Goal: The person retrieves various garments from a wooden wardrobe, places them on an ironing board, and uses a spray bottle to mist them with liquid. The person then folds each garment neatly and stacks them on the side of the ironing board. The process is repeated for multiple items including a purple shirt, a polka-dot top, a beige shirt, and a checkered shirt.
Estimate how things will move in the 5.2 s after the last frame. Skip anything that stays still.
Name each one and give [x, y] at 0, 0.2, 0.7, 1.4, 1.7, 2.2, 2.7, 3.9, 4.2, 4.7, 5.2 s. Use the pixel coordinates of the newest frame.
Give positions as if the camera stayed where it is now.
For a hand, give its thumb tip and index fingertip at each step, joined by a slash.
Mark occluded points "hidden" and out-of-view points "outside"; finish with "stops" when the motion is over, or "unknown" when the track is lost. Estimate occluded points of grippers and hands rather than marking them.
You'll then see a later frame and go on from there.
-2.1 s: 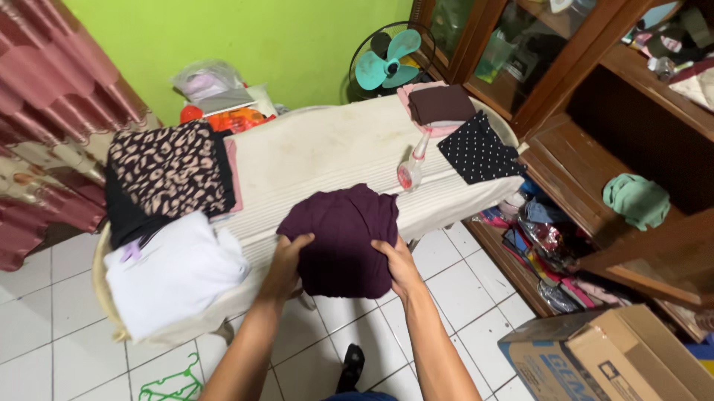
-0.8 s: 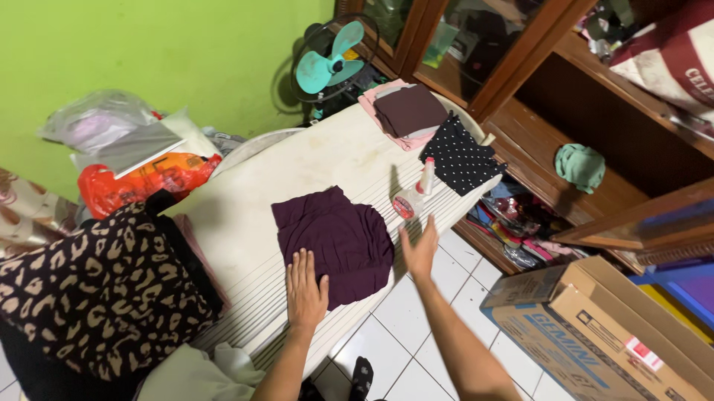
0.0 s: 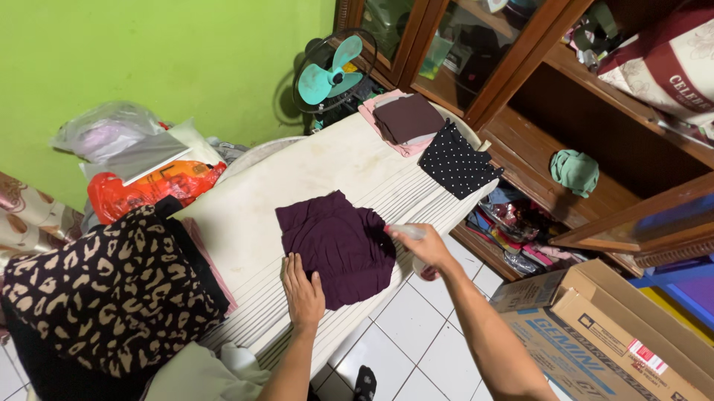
dark purple shirt: [338, 248] [338, 248] [338, 248] [338, 248] [338, 248] [338, 248] [338, 248] [339, 246] [341, 255] [329, 180] [333, 222]
clear spray bottle with pink nozzle: [419, 248] [432, 254] [427, 250] [421, 203] [423, 191] [422, 184] stops
left hand: [316, 271]/[296, 254] [311, 270]/[292, 254] [310, 268]/[292, 253] [310, 267]/[292, 254] [370, 281]/[359, 257] [378, 287]/[369, 252] [315, 264]/[297, 243] [317, 240]/[297, 220] [317, 247]/[313, 236] [307, 190]/[307, 171] [311, 274]/[319, 255]
right hand: [393, 235]/[390, 232] [405, 244]/[400, 240] [399, 239]/[401, 239] [412, 193]/[416, 182] [412, 194]/[424, 177] [414, 224]/[441, 208] [358, 248]/[370, 227] [350, 227]/[352, 201] [356, 240]/[338, 202] [356, 189]/[351, 170] [354, 269]/[362, 248]

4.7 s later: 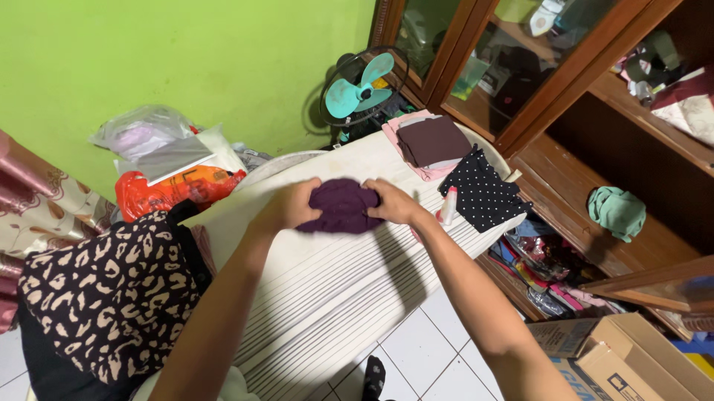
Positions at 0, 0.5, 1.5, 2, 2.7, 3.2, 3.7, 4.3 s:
dark purple shirt: [340, 207] [341, 249] [345, 264] [345, 264] [345, 264] [345, 264] [344, 265] [346, 274]
clear spray bottle with pink nozzle: [445, 211] [445, 211] [434, 218] [427, 269] [440, 266] [438, 221] [429, 229] [429, 229]
left hand: [317, 216]/[319, 196] [314, 300]/[324, 281] [312, 296]/[320, 275] [302, 248]/[307, 238] [312, 243]/[313, 228] [311, 249]/[296, 232] [322, 251]/[306, 250] [330, 258]/[325, 244]
right hand: [368, 218]/[365, 197] [358, 300]/[369, 279] [429, 212]/[465, 203] [403, 260]/[390, 251] [420, 256]/[410, 247] [430, 215]/[448, 201] [412, 255]/[436, 257] [362, 258]/[365, 256]

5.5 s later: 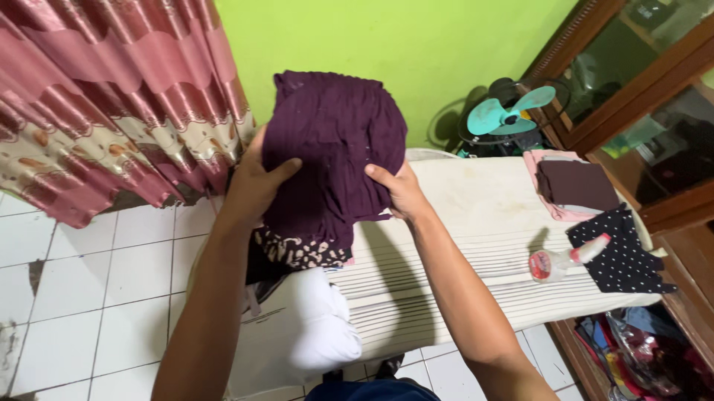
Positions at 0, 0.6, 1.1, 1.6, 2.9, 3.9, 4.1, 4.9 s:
dark purple shirt: [331, 156] [273, 216] [285, 195] stops
left hand: [302, 163]/[289, 119] [251, 217]/[229, 194] [272, 225]/[267, 200] [337, 238]/[346, 222] unknown
right hand: [369, 169]/[371, 138] [309, 202]/[333, 182] [277, 231]/[290, 201] [421, 309]/[405, 285] unknown

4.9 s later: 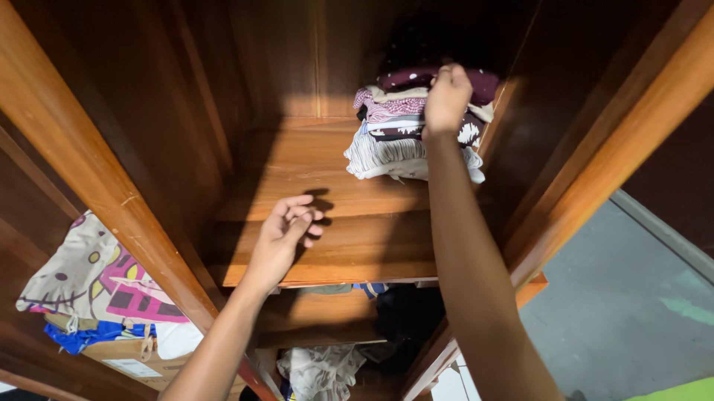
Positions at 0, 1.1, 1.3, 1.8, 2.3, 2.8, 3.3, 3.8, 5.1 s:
maroon polka-dot top: [430, 80] [316, 236] [309, 252] [296, 272] outside outside hidden hidden hidden
left hand: [307, 215]/[311, 201] [281, 255]/[280, 241] [276, 279]/[277, 266] [266, 313]/[269, 301] outside unknown
right hand: [443, 67]/[434, 67] [388, 173]/[398, 148] [353, 209]/[375, 198] [366, 256]/[342, 262] outside/[269, 400] outside unknown

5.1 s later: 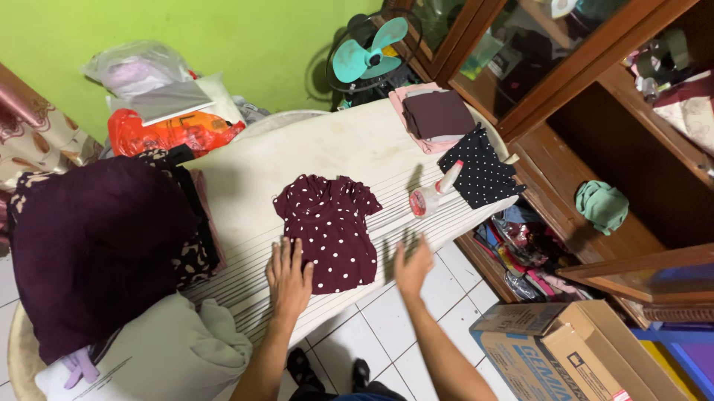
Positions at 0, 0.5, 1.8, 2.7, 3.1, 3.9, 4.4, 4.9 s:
clear spray bottle with pink nozzle: [432, 194] [431, 214] [446, 277] [425, 200] stops
maroon polka-dot top: [329, 232] [329, 232] [329, 232] [329, 232] [328, 243] [342, 160] [342, 193] [344, 198]
left hand: [310, 261]/[296, 238] [299, 258]/[283, 234] [278, 256]/[261, 236] [286, 212]/[273, 192] [304, 222]/[300, 177] [324, 167]/[328, 151] [316, 235]/[335, 215] [305, 239]/[327, 221]
right hand: [398, 244]/[422, 233] [426, 200]/[435, 184] [415, 261]/[412, 252] [394, 234]/[422, 229] [331, 214]/[343, 173] [356, 171]/[347, 156] [352, 247]/[343, 218] [413, 215]/[456, 210]

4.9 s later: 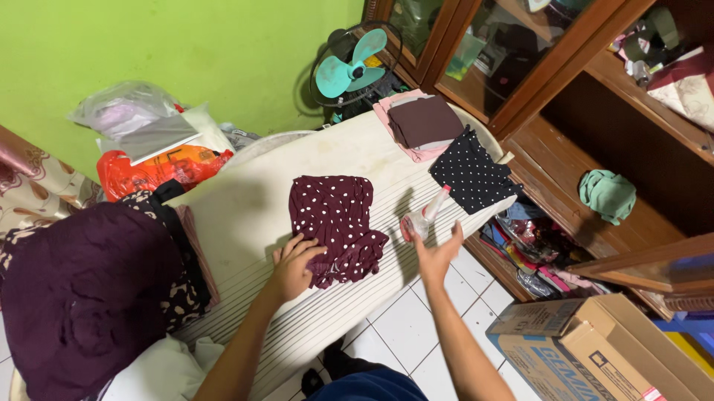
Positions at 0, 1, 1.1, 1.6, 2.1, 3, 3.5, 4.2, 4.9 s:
clear spray bottle with pink nozzle: [422, 219] [421, 240] [425, 242] [424, 252] [433, 206] [430, 212] stops
maroon polka-dot top: [335, 228] [335, 228] [335, 228] [335, 228] [335, 228] [335, 228] [332, 240] [295, 244] [26, 300]
left hand: [303, 274]/[324, 251] [290, 256]/[298, 230] [290, 256]/[298, 230] [292, 252]/[297, 225] [304, 240]/[305, 222] [313, 241]/[296, 218] [308, 236]/[303, 234] [279, 237]/[313, 229] [27, 253]/[71, 242]
right hand: [414, 234]/[458, 224] [399, 230]/[400, 220] [402, 233]/[404, 223] [401, 252]/[396, 239] [425, 204]/[452, 183] [336, 225]/[349, 201] [342, 199]/[349, 176] [330, 267]/[317, 256] [128, 338]/[99, 325]

